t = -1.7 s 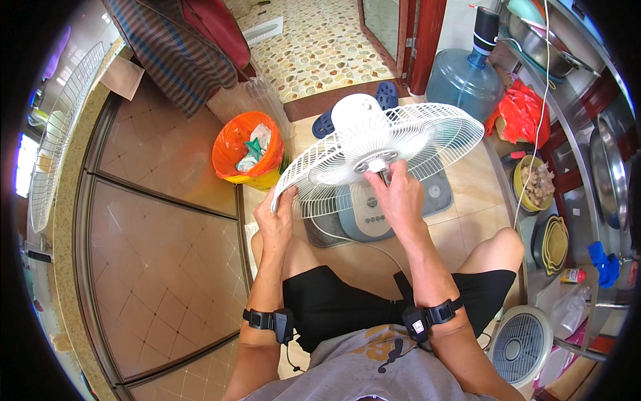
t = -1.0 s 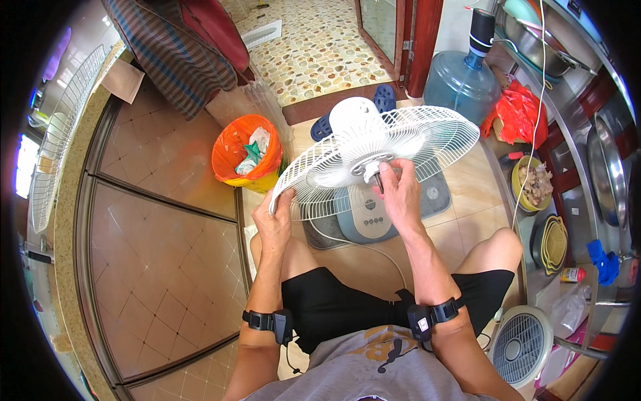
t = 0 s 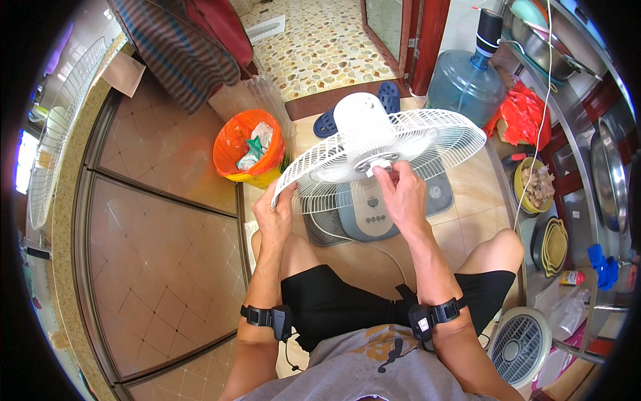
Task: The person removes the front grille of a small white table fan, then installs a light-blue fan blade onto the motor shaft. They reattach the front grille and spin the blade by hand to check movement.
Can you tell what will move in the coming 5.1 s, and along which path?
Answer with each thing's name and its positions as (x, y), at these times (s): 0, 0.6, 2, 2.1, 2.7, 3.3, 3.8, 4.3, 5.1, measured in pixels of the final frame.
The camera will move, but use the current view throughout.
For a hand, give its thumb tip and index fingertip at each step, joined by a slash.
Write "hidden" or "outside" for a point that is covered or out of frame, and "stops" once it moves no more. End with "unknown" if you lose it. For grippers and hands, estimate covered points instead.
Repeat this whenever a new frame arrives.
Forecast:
right hand: (376, 169)/(390, 171) (371, 176)/(389, 170) (375, 176)/(393, 166) (377, 174)/(394, 166) (374, 180)/(388, 167) (371, 178)/(386, 165) (382, 165)/(387, 171) (366, 178)/(393, 164) (381, 166)/(386, 171)

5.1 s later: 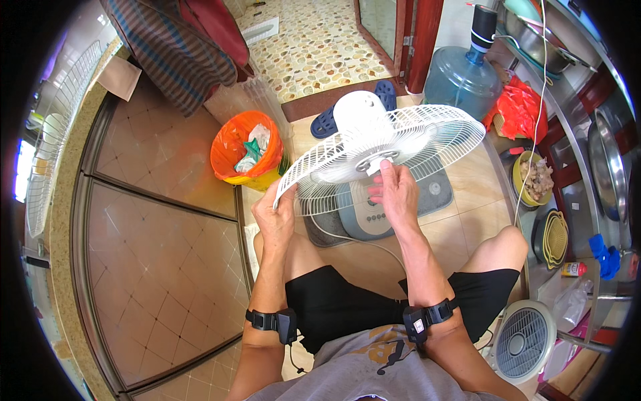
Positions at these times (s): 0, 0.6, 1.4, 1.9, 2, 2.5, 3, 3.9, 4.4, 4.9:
white wire rear fan grille: (376, 154) (376, 155) (378, 157) (380, 158) (379, 157) (390, 157) (425, 175) (427, 162) stops
white plastic locking nut: (378, 164) (380, 162) (383, 163) (382, 163) (381, 164) (397, 156) (401, 160) (409, 168) stops
white table fan body with blue base: (363, 119) (363, 119) (363, 119) (364, 121) (366, 118) (368, 120) (381, 140) (381, 131) stops
left hand: (292, 185)/(290, 177) (292, 183)/(290, 176) (256, 195)/(275, 157) (328, 153)/(341, 146) (325, 160)/(339, 151) (368, 173)/(366, 140) (383, 191)/(373, 161) (348, 206)/(360, 165) (347, 203)/(361, 162) (349, 205)/(370, 160)
right hand: (382, 163)/(386, 169) (372, 170)/(388, 168) (373, 170)/(393, 165) (375, 170)/(389, 162) (375, 170)/(388, 161) (391, 162)/(398, 154) (413, 174)/(416, 161) (397, 183)/(416, 164) (401, 180)/(418, 164) (402, 177)/(418, 165)

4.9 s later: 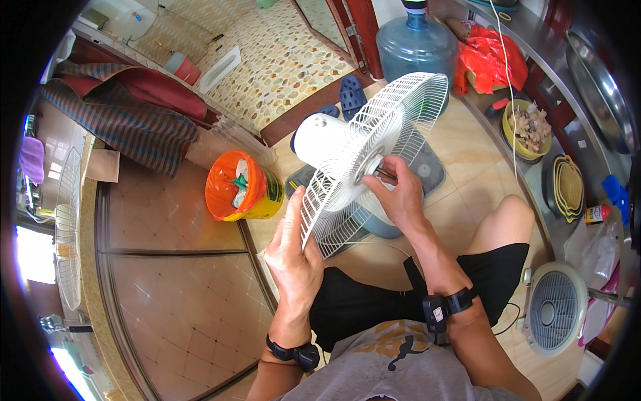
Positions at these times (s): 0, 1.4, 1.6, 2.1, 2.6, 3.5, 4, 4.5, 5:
left hand: (299, 229)/(297, 187) (303, 226)/(300, 186) (303, 224)/(301, 189) (305, 226)/(302, 188) (303, 230)/(300, 187) (298, 228)/(285, 205) (291, 221)/(278, 196) (291, 219)/(278, 193) (294, 225)/(288, 208)
right hand: (364, 179)/(379, 161) (368, 174)/(383, 158) (369, 175)/(382, 159) (374, 168)/(382, 164) (371, 176)/(382, 159) (361, 184)/(376, 161) (363, 172)/(374, 161) (363, 172)/(375, 153) (367, 160)/(376, 157)

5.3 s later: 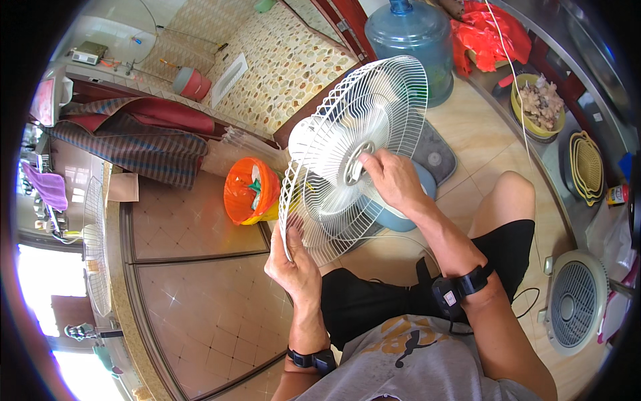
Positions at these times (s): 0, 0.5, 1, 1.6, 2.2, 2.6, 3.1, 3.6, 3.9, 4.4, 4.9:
left hand: (290, 228)/(284, 214) (290, 224)/(283, 211) (290, 224)/(283, 209) (325, 246)/(298, 216) (295, 239)/(288, 224) (297, 241)/(289, 226) (315, 262)/(293, 214) (308, 199)/(291, 134) (314, 202)/(305, 143) (301, 198)/(290, 144) (294, 195)/(286, 144)
right hand: (358, 173)/(373, 156) (355, 170)/(370, 152) (358, 171)/(372, 156) (357, 167)/(368, 161) (353, 166)/(368, 163) (349, 177)/(364, 157) (353, 182)/(361, 148) (345, 180)/(354, 150) (344, 180)/(354, 151) (346, 179)/(360, 155) (347, 181)/(360, 155)

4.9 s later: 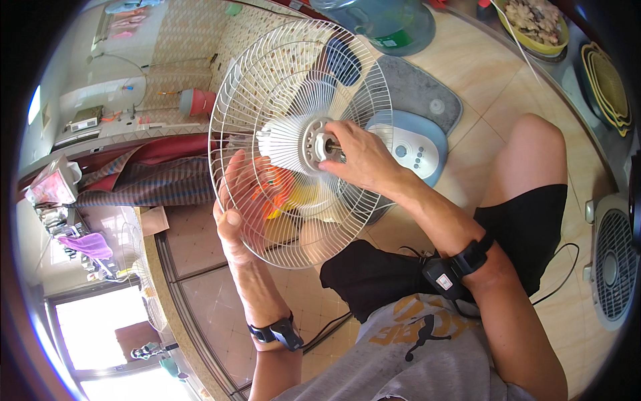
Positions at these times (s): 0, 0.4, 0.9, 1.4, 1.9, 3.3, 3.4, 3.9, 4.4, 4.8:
white wire rear fan grille: (302, 143) (302, 143) (303, 143) (302, 143) (304, 143) (297, 143) (296, 143) (294, 144) (290, 150) (293, 150)
right hand: (324, 163)/(330, 133) (323, 158)/(328, 131) (323, 164)/(335, 137) (326, 166)/(335, 134) (319, 159)/(332, 131) (320, 158)/(328, 129) (319, 158)/(329, 129) (320, 152)/(329, 129) (318, 149)/(336, 132) (321, 155)/(337, 133)

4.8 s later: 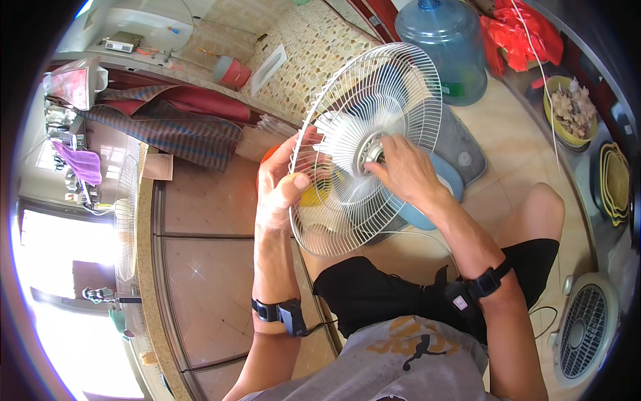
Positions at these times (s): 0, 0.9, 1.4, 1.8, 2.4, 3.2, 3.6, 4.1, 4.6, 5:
white wire rear fan grille: (366, 149) (368, 150) (369, 151) (368, 152) (371, 154) (362, 161) (360, 161) (367, 159) (366, 162) (361, 162)
white plastic locking nut: (375, 153) (375, 156) (374, 157) (375, 156) (376, 157) (382, 157) (385, 155) (389, 154) hidden hidden
left hand: (304, 175)/(313, 133) (305, 176)/(313, 134) (309, 178)/(318, 134) (311, 176)/(318, 133) (317, 179)/(324, 133) (325, 186)/(329, 135) (303, 194)/(322, 138) (334, 238)/(318, 194) (334, 240)/(322, 195) (338, 233)/(323, 192)
right hand: (369, 165)/(387, 150) (378, 144)/(389, 159) (378, 147)/(388, 160) (373, 172)/(384, 152) (371, 165)/(390, 154) (376, 164)/(397, 154) (379, 166)/(399, 152) (385, 163)/(399, 152) (389, 160)/(403, 149) (391, 155)/(403, 143)

